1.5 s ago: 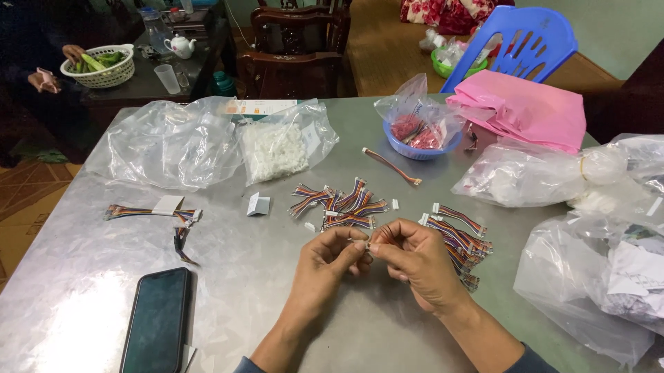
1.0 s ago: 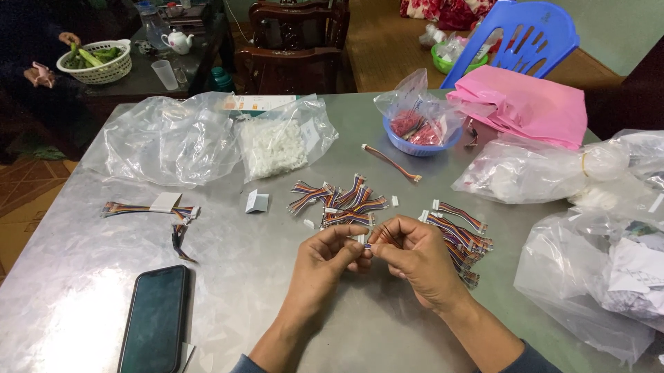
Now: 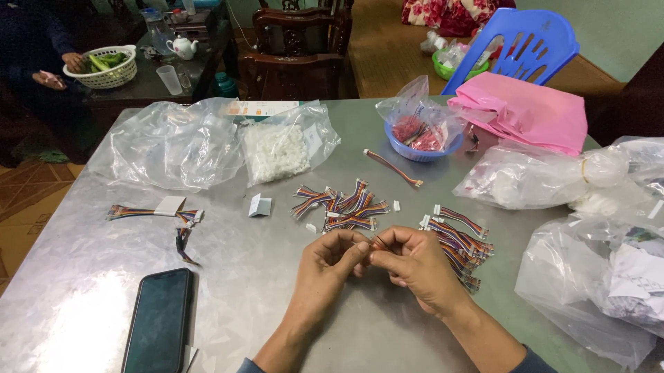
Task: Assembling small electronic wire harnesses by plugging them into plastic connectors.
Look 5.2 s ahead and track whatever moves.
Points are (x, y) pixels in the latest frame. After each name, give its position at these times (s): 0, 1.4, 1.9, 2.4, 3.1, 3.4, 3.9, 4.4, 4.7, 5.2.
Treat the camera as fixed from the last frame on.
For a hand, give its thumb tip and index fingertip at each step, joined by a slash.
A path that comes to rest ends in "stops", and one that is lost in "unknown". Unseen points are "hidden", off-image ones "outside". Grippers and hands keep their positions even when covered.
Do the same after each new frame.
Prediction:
right hand: (367, 255)/(374, 256) (374, 244)/(381, 247) (374, 250)/(378, 251) (375, 250)/(383, 254) (369, 251)/(373, 253) stops

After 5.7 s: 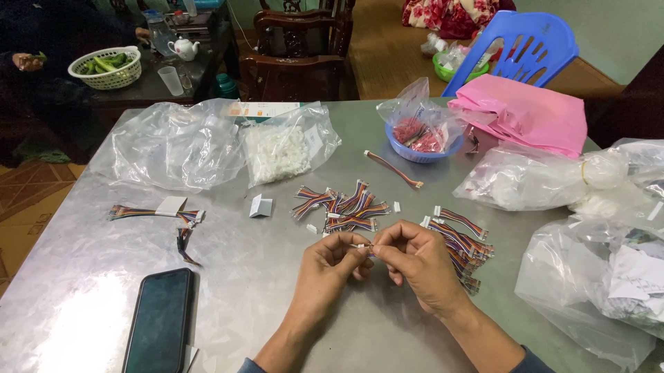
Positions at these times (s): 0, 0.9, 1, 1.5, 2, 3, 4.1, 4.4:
multicolored wire harness with white connector: (371, 248) (370, 248) (370, 248) (437, 231) hidden hidden hidden hidden
multicolored wire harness: hidden hidden hidden (357, 223) (354, 220) (382, 226) (398, 240) (392, 238)
left hand: (366, 249)/(369, 250) (363, 250)/(373, 243) (365, 250)/(373, 245) (332, 254)/(339, 225) (329, 252)/(337, 233) (369, 250)/(374, 264) (345, 253)/(347, 247) (347, 253)/(345, 252)
right hand: (375, 249)/(380, 255) (371, 249)/(376, 254) (371, 250)/(377, 254) (427, 228)/(431, 230) (366, 226)/(365, 220) (375, 241)/(381, 252) (387, 246)/(393, 248) (381, 246)/(385, 250)

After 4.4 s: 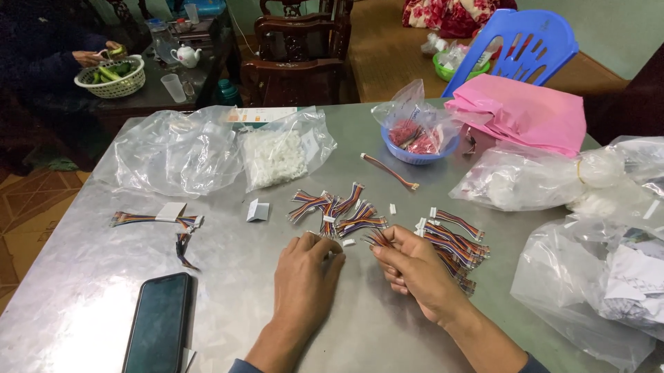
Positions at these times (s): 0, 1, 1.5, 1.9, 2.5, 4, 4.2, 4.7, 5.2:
small white plastic connector: (334, 253) (358, 256) (357, 250) stops
left hand: (341, 256)/(340, 256) (361, 259)/(361, 252) (351, 246)/(355, 241) (352, 247)/(357, 237) (355, 250)/(358, 241) (360, 251)/(364, 245) (357, 255)/(364, 240) (358, 256)/(366, 242) (355, 254)/(361, 247)

